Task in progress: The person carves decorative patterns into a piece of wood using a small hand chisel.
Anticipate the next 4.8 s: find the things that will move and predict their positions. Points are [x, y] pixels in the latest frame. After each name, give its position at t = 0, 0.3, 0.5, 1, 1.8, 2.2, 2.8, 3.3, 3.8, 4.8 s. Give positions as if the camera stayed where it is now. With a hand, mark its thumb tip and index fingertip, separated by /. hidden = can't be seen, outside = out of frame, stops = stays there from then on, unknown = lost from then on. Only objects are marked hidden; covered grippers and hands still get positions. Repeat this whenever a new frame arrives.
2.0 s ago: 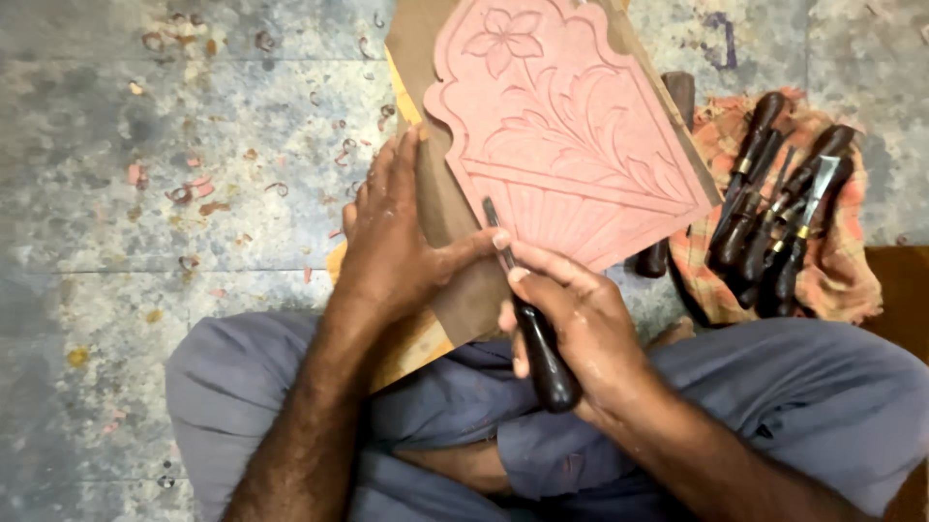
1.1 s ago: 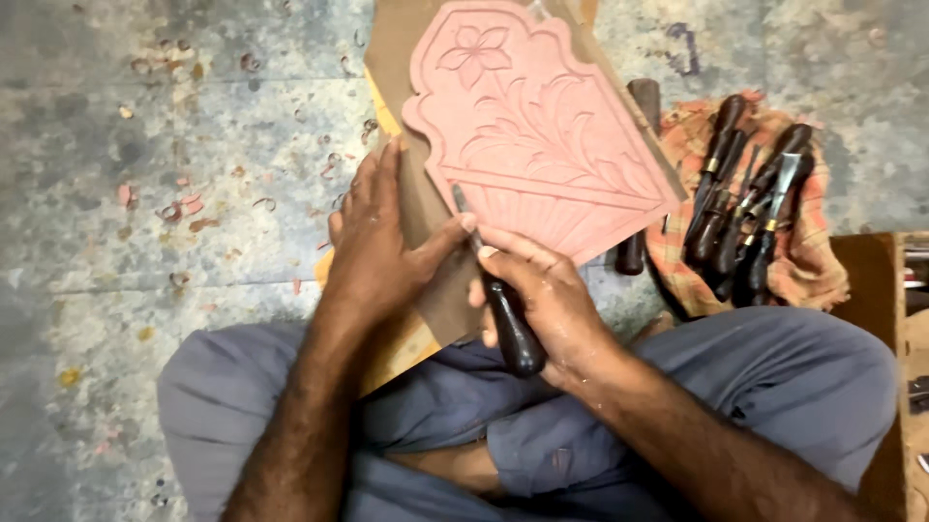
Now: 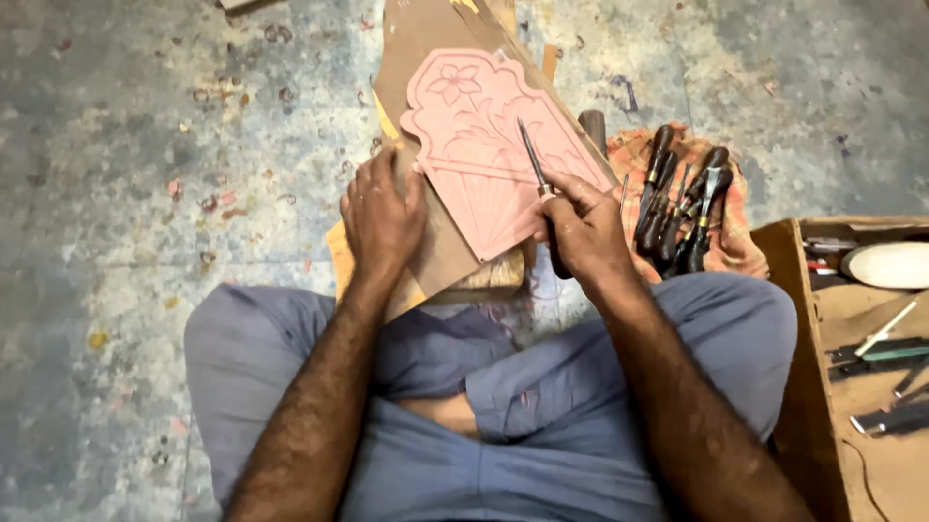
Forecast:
small chisel with dark wooden handle: [547, 197] [553, 234] [548, 277] [545, 275] [535, 294] [534, 293] [534, 292] [533, 292] [533, 286] [522, 256]
pink carved wooden panel: [493, 142] [493, 142] [493, 142] [499, 114] stops
left hand: [416, 175]/[389, 150] [419, 156]/[371, 121] [477, 232]/[409, 123] [502, 249]/[455, 134] [521, 252]/[467, 122] [518, 253]/[468, 125] [518, 255]/[468, 125] [516, 255]/[466, 124] [517, 252]/[465, 122] [504, 225]/[458, 119]
right hand: [546, 202]/[539, 177] [545, 252]/[550, 225] [543, 292]/[546, 264] [545, 297]/[554, 268] [540, 318]/[546, 294] [539, 317]/[544, 293] [540, 316]/[544, 293] [538, 315]/[541, 293] [537, 310]/[542, 288] [529, 279]/[533, 256]

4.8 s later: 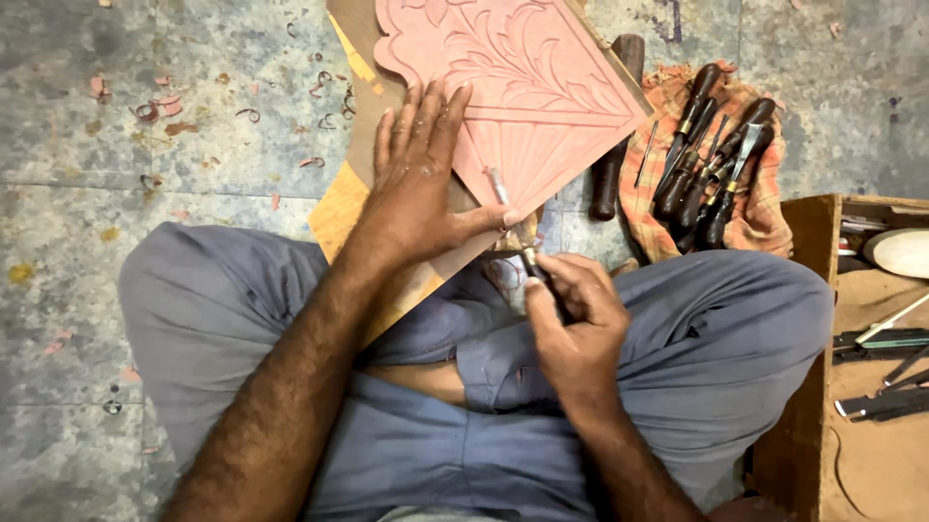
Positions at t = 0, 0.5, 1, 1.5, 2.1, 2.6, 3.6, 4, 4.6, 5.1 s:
small chisel with dark wooden handle: [528, 257] [541, 279] [540, 279] [529, 250] [532, 260] [532, 239] [567, 207] [557, 239] [546, 257] [537, 232]
pink carved wooden panel: [504, 86] [511, 83] [506, 81] [512, 84] [510, 77] [507, 64] [499, 34] [504, 59] [495, 56] [494, 59]
brown and yellow backing board: [427, 152] [427, 152] [427, 152] [427, 152] [427, 152] [431, 148] [426, 120] [428, 153] stops
left hand: [507, 217]/[459, 84] [511, 212]/[466, 84] [522, 236]/[468, 82] [510, 204]/[469, 80] [512, 213]/[468, 80] [509, 185]/[458, 70] [486, 146]/[459, 49] [442, 89]/[440, 45] [518, 205]/[459, 43] [512, 181]/[459, 46]
right hand: [536, 283]/[542, 258] [546, 306]/[552, 284] [542, 306]/[549, 282] [533, 276]/[540, 253] [534, 284]/[541, 261] [537, 260]/[542, 238] [580, 235]/[585, 209] [565, 266]/[574, 239] [556, 282]/[561, 255] [548, 257]/[552, 231]

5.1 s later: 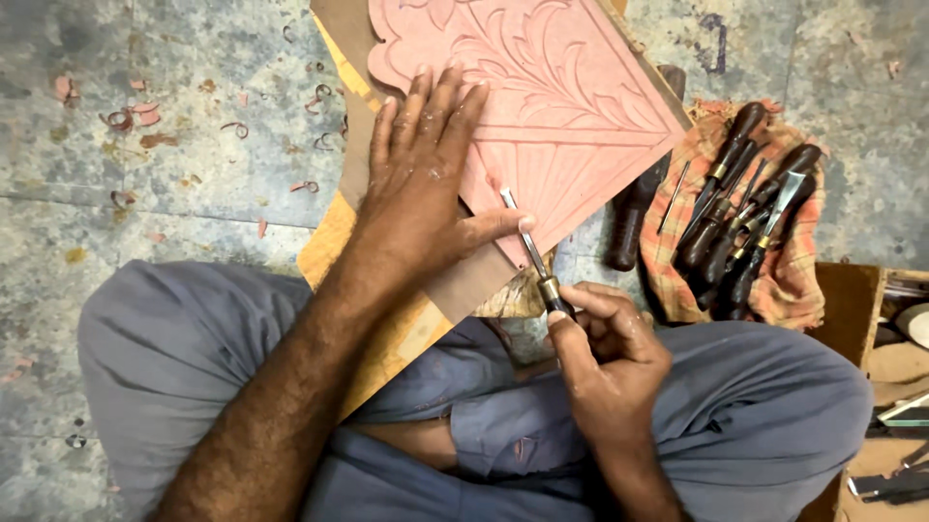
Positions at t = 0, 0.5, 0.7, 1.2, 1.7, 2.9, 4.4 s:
small chisel with dark wooden handle: [550, 289] [547, 286] [549, 298] [549, 297] [559, 274] [552, 265] [532, 265]
left hand: [528, 232]/[482, 81] [528, 231]/[483, 82] [524, 239]/[480, 89] [522, 237]/[477, 84] [492, 175]/[469, 72] [507, 223]/[473, 72] [515, 212]/[484, 80]
right hand: [560, 316]/[567, 291] [558, 317]/[566, 289] [558, 324]/[566, 299] [558, 320]/[565, 296] [566, 302]/[574, 279] [559, 294]/[568, 271] [534, 290]/[543, 267]

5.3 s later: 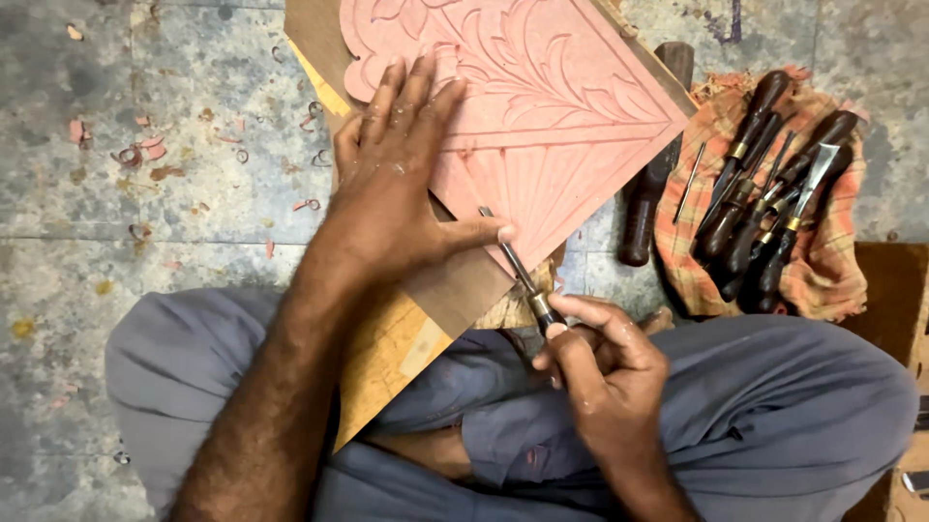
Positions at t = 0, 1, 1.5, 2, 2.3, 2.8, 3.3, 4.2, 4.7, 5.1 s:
small chisel with dark wooden handle: [539, 304] [543, 301] [537, 292] [541, 284] [534, 281] [529, 273] [530, 257] [569, 270] [556, 276] [541, 296]
left hand: [502, 242]/[457, 83] [521, 235]/[464, 67] [521, 242]/[465, 78] [523, 229]/[471, 73] [517, 229]/[466, 72] [515, 219]/[461, 64] [510, 202]/[462, 62] [506, 250]/[459, 53] [456, 165]/[446, 66] [515, 232]/[454, 62]
right hand: [560, 332]/[553, 300] [553, 333]/[562, 310] [546, 326]/[552, 298] [545, 319]/[555, 292] [541, 313]/[547, 285] [535, 305]/[541, 279] [539, 281]/[547, 255] [581, 299]/[589, 281] [556, 310]/[577, 281] [552, 329]/[557, 294]

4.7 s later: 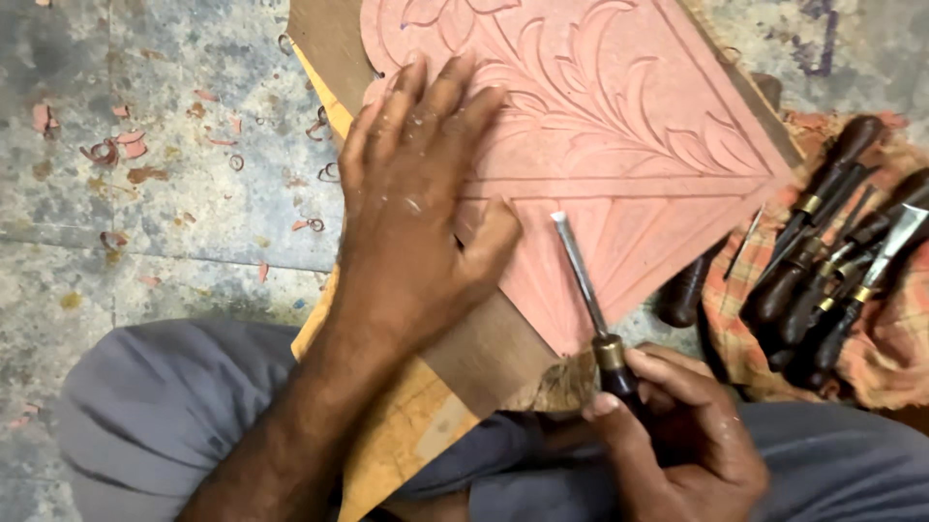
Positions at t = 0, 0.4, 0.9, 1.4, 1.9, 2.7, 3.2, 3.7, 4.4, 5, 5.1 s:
small chisel with dark wooden handle: [608, 351] [587, 372] [591, 361] [580, 335] [584, 339] [586, 324] [603, 362] [600, 365] [595, 346] [589, 333] [599, 338]
pink carved wooden panel: [563, 141] [581, 138] [578, 136] [583, 134] [578, 126] [576, 115] [585, 127] [578, 128] [591, 134] stops
brown and yellow backing board: [459, 264] [459, 264] [469, 260] [473, 260] [471, 254] [477, 261] stops
left hand: [495, 215]/[490, 89] [565, 305]/[503, 86] [557, 292]/[505, 89] [554, 264]/[512, 82] [552, 265]/[510, 79] [542, 257]/[499, 70] [548, 259]/[496, 76] [557, 292]/[498, 82] [559, 267]/[510, 79] [557, 254]/[513, 75] [557, 255]/[514, 75]
right hand: [606, 394]/[635, 363] [599, 414]/[607, 373] [601, 403]/[611, 367] [586, 375]/[594, 341] [590, 383]/[598, 347] [594, 356]/[605, 317] [608, 403]/[619, 367] [601, 409]/[614, 375] [594, 387]/[609, 356] [595, 378]/[607, 342] [601, 384]/[612, 346]

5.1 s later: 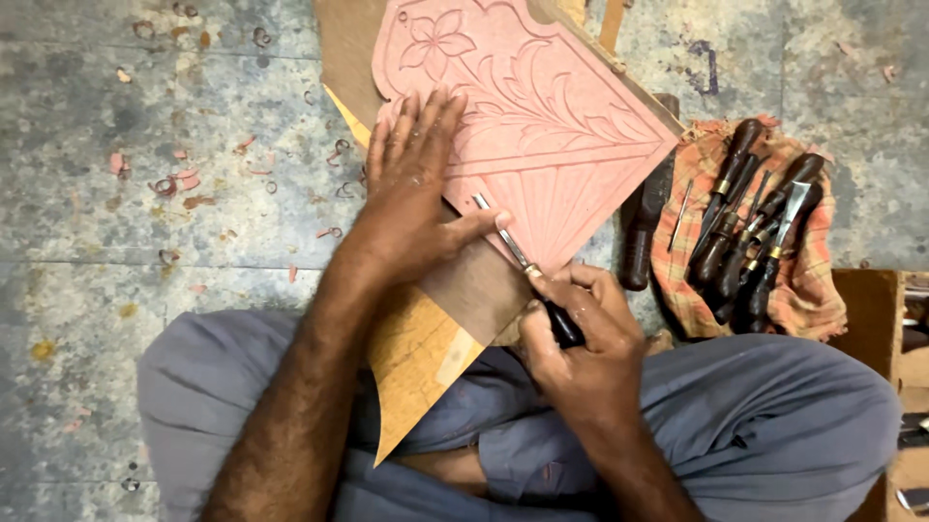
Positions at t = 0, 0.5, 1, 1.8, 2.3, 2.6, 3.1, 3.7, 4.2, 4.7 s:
small chisel with dark wooden handle: [533, 273] [516, 259] [561, 268] [548, 299] [560, 317] [558, 310] [552, 292] [551, 285] [560, 297] [557, 302]
pink carved wooden panel: [518, 128] [513, 120] [518, 122] [504, 120] stops
left hand: [504, 223]/[459, 95] [490, 219]/[452, 91] [472, 169]/[443, 86] [522, 244]/[471, 93] [529, 262]/[473, 97] [523, 254]/[467, 101] [526, 244]/[469, 94] [531, 241]/[474, 96] [530, 243]/[480, 94] [524, 248]/[479, 98]
right hand: [538, 308]/[542, 276] [522, 296]/[526, 265] [563, 296]/[573, 269] [555, 327]/[564, 306] [563, 347]/[573, 322] [561, 340]/[569, 316] [559, 321]/[567, 299] [559, 316]/[566, 294] [564, 328]/[572, 305] [561, 334]/[571, 309]

